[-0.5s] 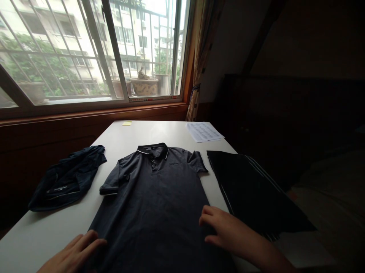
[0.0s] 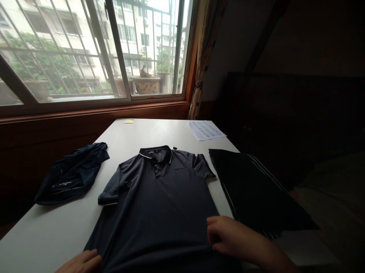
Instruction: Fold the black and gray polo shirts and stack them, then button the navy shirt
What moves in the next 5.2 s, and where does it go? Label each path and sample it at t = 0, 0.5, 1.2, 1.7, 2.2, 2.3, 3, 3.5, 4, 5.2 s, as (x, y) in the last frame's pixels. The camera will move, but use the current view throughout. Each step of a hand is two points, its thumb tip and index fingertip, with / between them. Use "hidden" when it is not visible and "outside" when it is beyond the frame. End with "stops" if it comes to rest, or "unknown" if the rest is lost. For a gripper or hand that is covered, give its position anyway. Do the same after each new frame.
right hand: (220, 251)/(213, 252) (204, 191)/(201, 191) (177, 183)/(175, 181) (175, 176)/(172, 174) (175, 173)/(172, 172) (176, 168)/(172, 168) (182, 160)/(185, 159) (188, 162)/(192, 160) (207, 170)/(205, 167) (192, 165)/(188, 165)

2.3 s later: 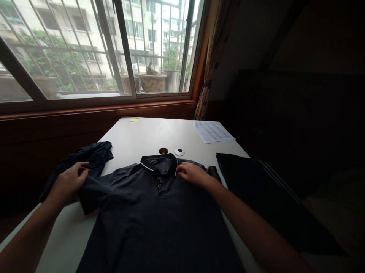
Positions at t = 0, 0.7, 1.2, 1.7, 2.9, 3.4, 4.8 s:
left hand: (87, 169)/(87, 164) (140, 165)/(139, 163) (135, 162)/(133, 159) (102, 177)/(107, 166) unknown
right hand: (181, 173)/(177, 172) (188, 164)/(190, 162) (194, 165)/(198, 164) (214, 176)/(213, 172) (198, 170)/(194, 170) (181, 166)/(178, 160) (165, 185)/(162, 181)

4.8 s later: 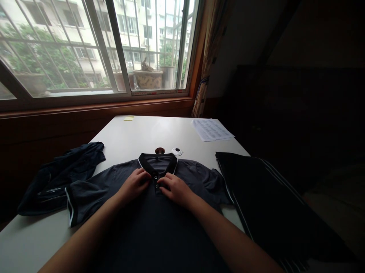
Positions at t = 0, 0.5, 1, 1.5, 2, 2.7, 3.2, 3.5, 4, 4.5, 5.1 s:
left hand: (148, 181)/(151, 180) (154, 187)/(156, 186) (155, 187)/(157, 187) (155, 188)/(158, 188) (155, 188)/(159, 187) (157, 187)/(158, 188) (156, 187)/(156, 189) (155, 189)/(156, 189) (157, 188)/(158, 186) (157, 188)/(158, 187) (159, 190)/(160, 188)
right hand: (161, 189)/(158, 184) (163, 187)/(159, 183) (163, 186)/(158, 182) (163, 187)/(158, 184) (166, 191)/(163, 187) (165, 185)/(164, 189) (164, 190)/(160, 190) (161, 188)/(163, 189) (164, 189)/(160, 183) (167, 189)/(162, 187) (168, 185)/(167, 185)

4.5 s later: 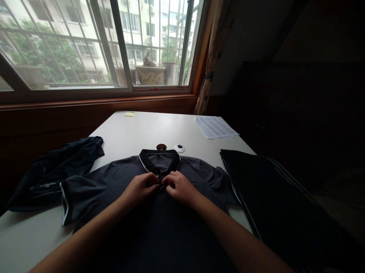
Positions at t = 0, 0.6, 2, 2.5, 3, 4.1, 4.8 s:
left hand: (159, 185)/(159, 184) (161, 188)/(162, 186) (161, 193)/(167, 194) (158, 191)/(161, 193) (157, 186)/(160, 185) (159, 183)/(157, 181) (158, 184)/(155, 183)

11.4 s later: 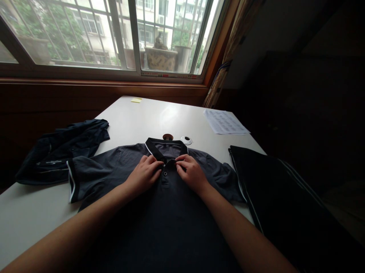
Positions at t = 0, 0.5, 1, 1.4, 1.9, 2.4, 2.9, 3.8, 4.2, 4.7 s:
left hand: (161, 170)/(165, 164) (161, 170)/(166, 166) (160, 170)/(165, 168) (161, 168)/(163, 168) (162, 167)/(162, 167) (164, 166)/(163, 163) stops
right hand: (177, 165)/(173, 166) (177, 161)/(179, 168) (176, 167)/(169, 162) (170, 170)/(166, 168) (169, 168)/(168, 169) (170, 167)/(172, 164) (170, 168)/(168, 163) (170, 168)/(166, 162) stops

